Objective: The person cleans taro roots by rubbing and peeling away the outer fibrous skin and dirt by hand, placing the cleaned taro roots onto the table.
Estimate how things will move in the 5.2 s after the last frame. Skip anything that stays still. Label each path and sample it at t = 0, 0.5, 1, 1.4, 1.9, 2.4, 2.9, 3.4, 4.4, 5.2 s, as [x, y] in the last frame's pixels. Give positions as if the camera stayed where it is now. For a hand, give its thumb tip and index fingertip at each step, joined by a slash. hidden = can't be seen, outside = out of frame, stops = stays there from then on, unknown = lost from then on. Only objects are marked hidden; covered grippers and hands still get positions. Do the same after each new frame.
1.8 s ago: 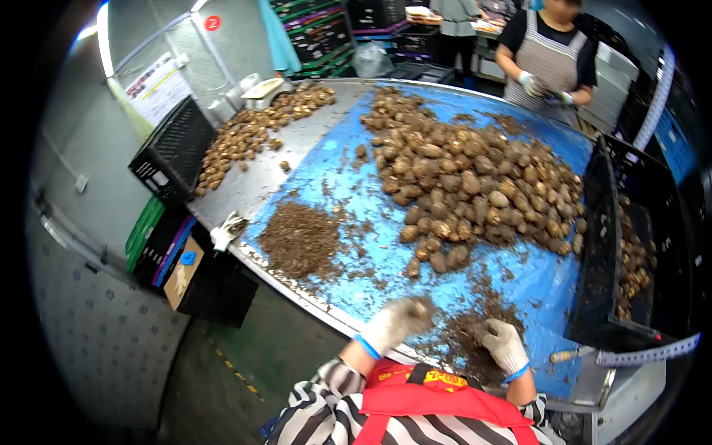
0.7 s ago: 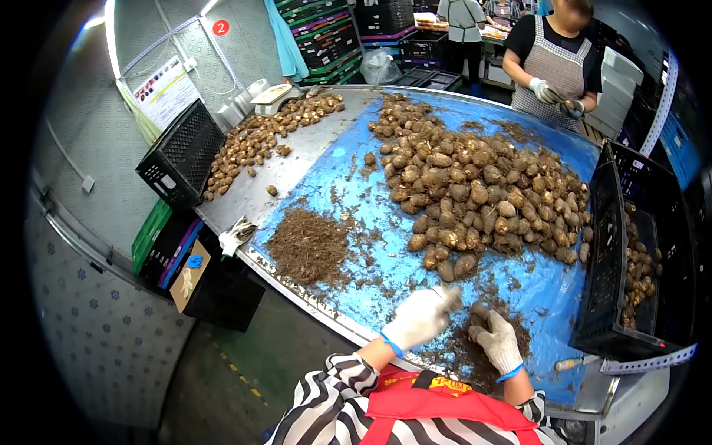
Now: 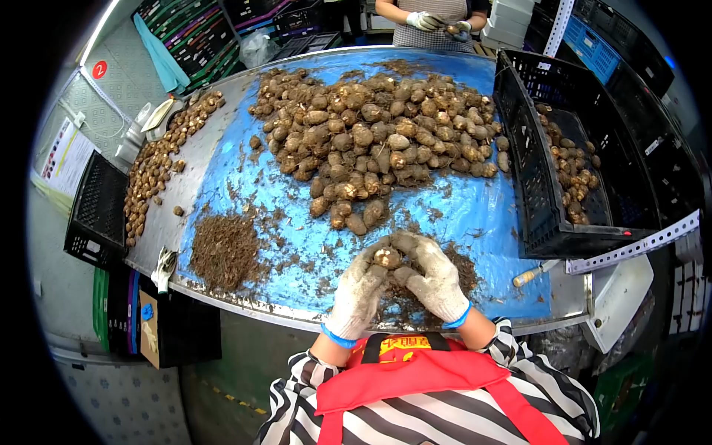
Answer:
small brown taro root: [386, 258] [391, 258] [378, 245] [397, 259] [363, 246] [375, 250] [375, 246] [391, 252] [389, 264] [396, 263]
left hand: [382, 266]/[386, 241] [390, 260]/[388, 242] [378, 258]/[367, 228] [386, 273]/[387, 241] [366, 264]/[357, 231] [376, 264]/[363, 232] [375, 262]/[363, 230] [377, 269]/[383, 240] [395, 273]/[389, 239] [392, 269]/[401, 243]
right hand: [401, 274]/[399, 243] [403, 258]/[403, 251] [406, 251]/[401, 242] [407, 264]/[405, 259] [413, 255]/[408, 246] [398, 263]/[397, 246] [400, 270]/[394, 267] [406, 277]/[399, 275] [418, 239]/[413, 231] [408, 266]/[397, 246]

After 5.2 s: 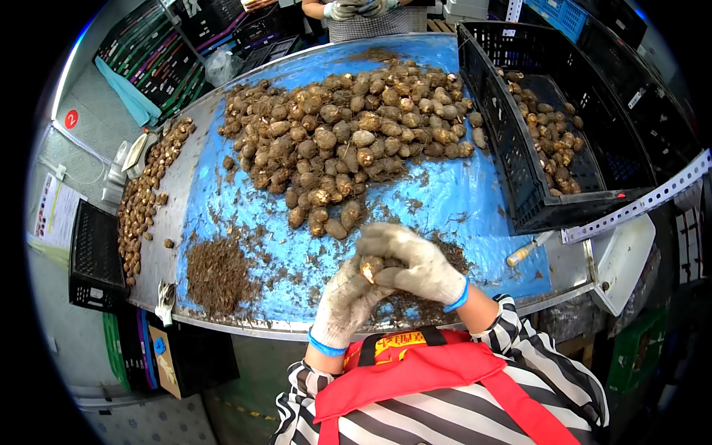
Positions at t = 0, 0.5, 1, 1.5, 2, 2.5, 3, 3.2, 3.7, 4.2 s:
small brown taro root: [372, 267] [374, 269] [372, 267] [373, 262] [374, 266] [382, 276] [385, 283] [382, 273] [375, 275] [293, 262]
left hand: [366, 275]/[375, 245] [372, 277]/[376, 251] [370, 282]/[375, 243] [365, 276]/[369, 249] [356, 273]/[385, 248] [362, 275]/[386, 269] [371, 277]/[388, 270] [363, 275]/[386, 269] [362, 276]/[386, 281] [282, 261]/[297, 253]
right hand: [383, 269]/[367, 250] [388, 256]/[377, 248] [397, 252]/[384, 239] [379, 275]/[365, 236] [395, 241]/[381, 233] [388, 254]/[376, 248] [384, 268]/[376, 262] [397, 247]/[384, 247] [379, 271]/[372, 262] [399, 267]/[390, 266]

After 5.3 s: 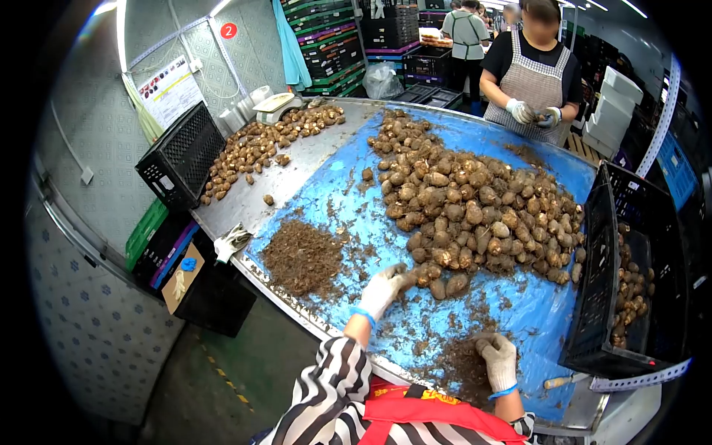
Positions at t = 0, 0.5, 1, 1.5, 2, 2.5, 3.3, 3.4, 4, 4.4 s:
oval brown taro root: [408, 278] [462, 340] [466, 351] [476, 356] [473, 343] [476, 339] [472, 357] [472, 357] [470, 337] [471, 325]
left hand: [404, 277]/[402, 268] [453, 333]/[465, 335] [453, 346]/[466, 347] [465, 366]/[472, 338] [471, 356]/[471, 323] [467, 335]/[481, 334] [464, 354]/[464, 346] [468, 349]/[467, 341] [471, 337]/[467, 327] [469, 335]/[465, 302]
right hand: [480, 344]/[475, 340] [461, 353]/[462, 327] [469, 363]/[467, 339] [493, 342]/[492, 329] [487, 351]/[489, 338] [491, 349]/[492, 345] [491, 349]/[486, 342] [493, 348]/[487, 341] [483, 348]/[487, 341] [491, 344]/[487, 341]

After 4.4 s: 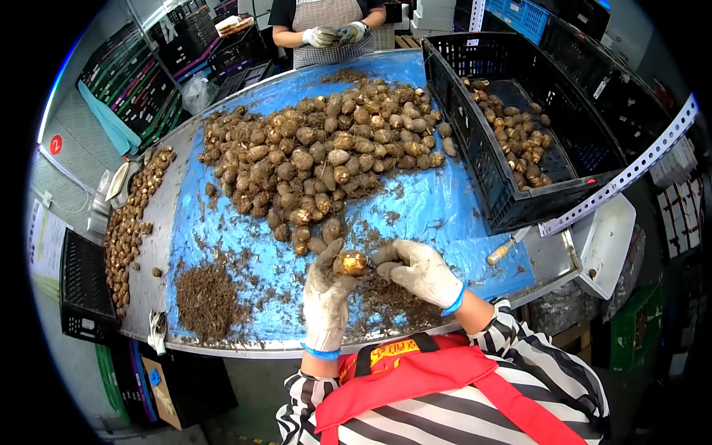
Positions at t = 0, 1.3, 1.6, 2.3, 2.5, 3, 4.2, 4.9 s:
oval brown taro root: [350, 264] [358, 274] [362, 280] [364, 271] [368, 276] [370, 278] [370, 279] [362, 275]
left hand: [350, 276]/[332, 246] [347, 285]/[344, 254] [353, 290]/[351, 261] [362, 284]/[349, 257] [361, 289]/[351, 264] [363, 290]/[356, 267] [360, 289]/[367, 266] [361, 286]/[361, 261]
right hand: [383, 269]/[379, 268] [382, 272]/[375, 263] [383, 274]/[378, 268] [385, 274]/[380, 264] [387, 279]/[388, 278] [393, 277]/[384, 270] [386, 273]/[382, 266] [397, 255]/[388, 253]

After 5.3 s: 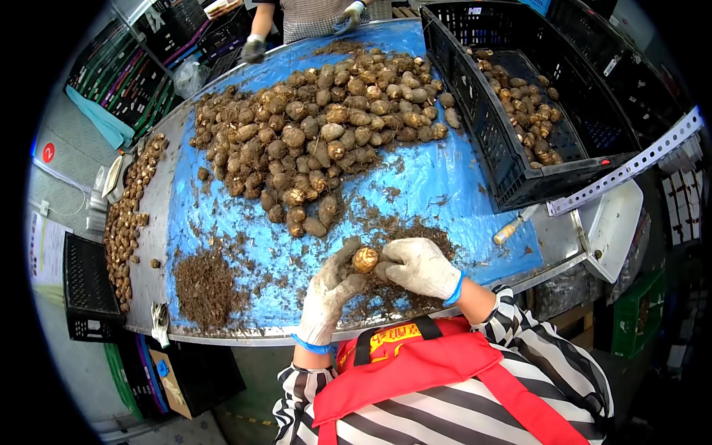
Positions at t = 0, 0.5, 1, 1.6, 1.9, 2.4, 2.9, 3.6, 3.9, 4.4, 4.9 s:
oval brown taro root: [365, 259] [355, 267] [353, 267] [349, 262] [346, 259] [344, 267] [350, 268] [356, 268] [356, 264] [363, 268] [358, 263]
left hand: [363, 274]/[352, 245] [356, 278]/[349, 243] [357, 283]/[347, 242] [339, 272]/[350, 241] [335, 269]/[340, 238] [335, 276]/[343, 243] [347, 274]/[348, 248] [353, 275]/[345, 247] [349, 274]/[360, 249] [361, 279]/[357, 247] [360, 275]/[355, 241]
right hand: [379, 272]/[387, 267] [388, 268]/[382, 255] [393, 251]/[389, 248] [383, 271]/[376, 263] [402, 264]/[397, 257] [393, 261]/[389, 257] [386, 282]/[382, 272] [377, 270]/[370, 264] [382, 283]/[376, 274] [373, 278]/[375, 262] [375, 270]/[374, 254]

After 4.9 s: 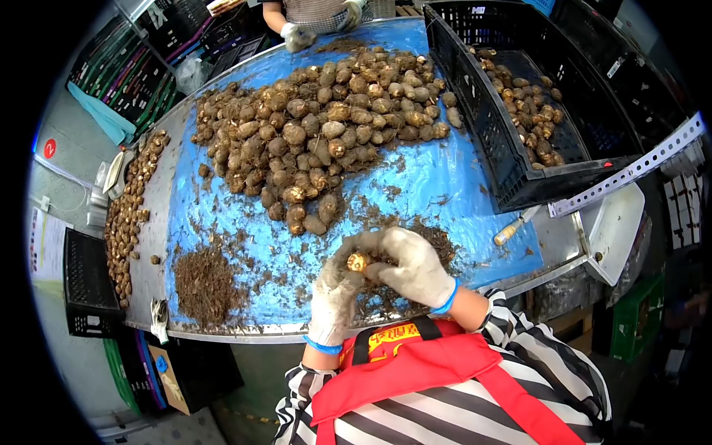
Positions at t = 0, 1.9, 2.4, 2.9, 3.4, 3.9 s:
oval brown taro root: [357, 263] [140, 231] hidden hidden hidden hidden
elongated brown taro root: hidden hidden hidden [306, 194] [339, 260] [361, 274]
left hand: [359, 275]/[354, 240] [152, 238]/[150, 227] [311, 253]/[322, 251] [302, 266]/[307, 254] [337, 272]/[323, 240] [353, 285]/[346, 250]
right hand: [374, 269]/[373, 253] [400, 276]/[393, 271] [346, 230]/[340, 210] [299, 210]/[295, 196] [349, 239]/[345, 237] [363, 278]/[370, 277]

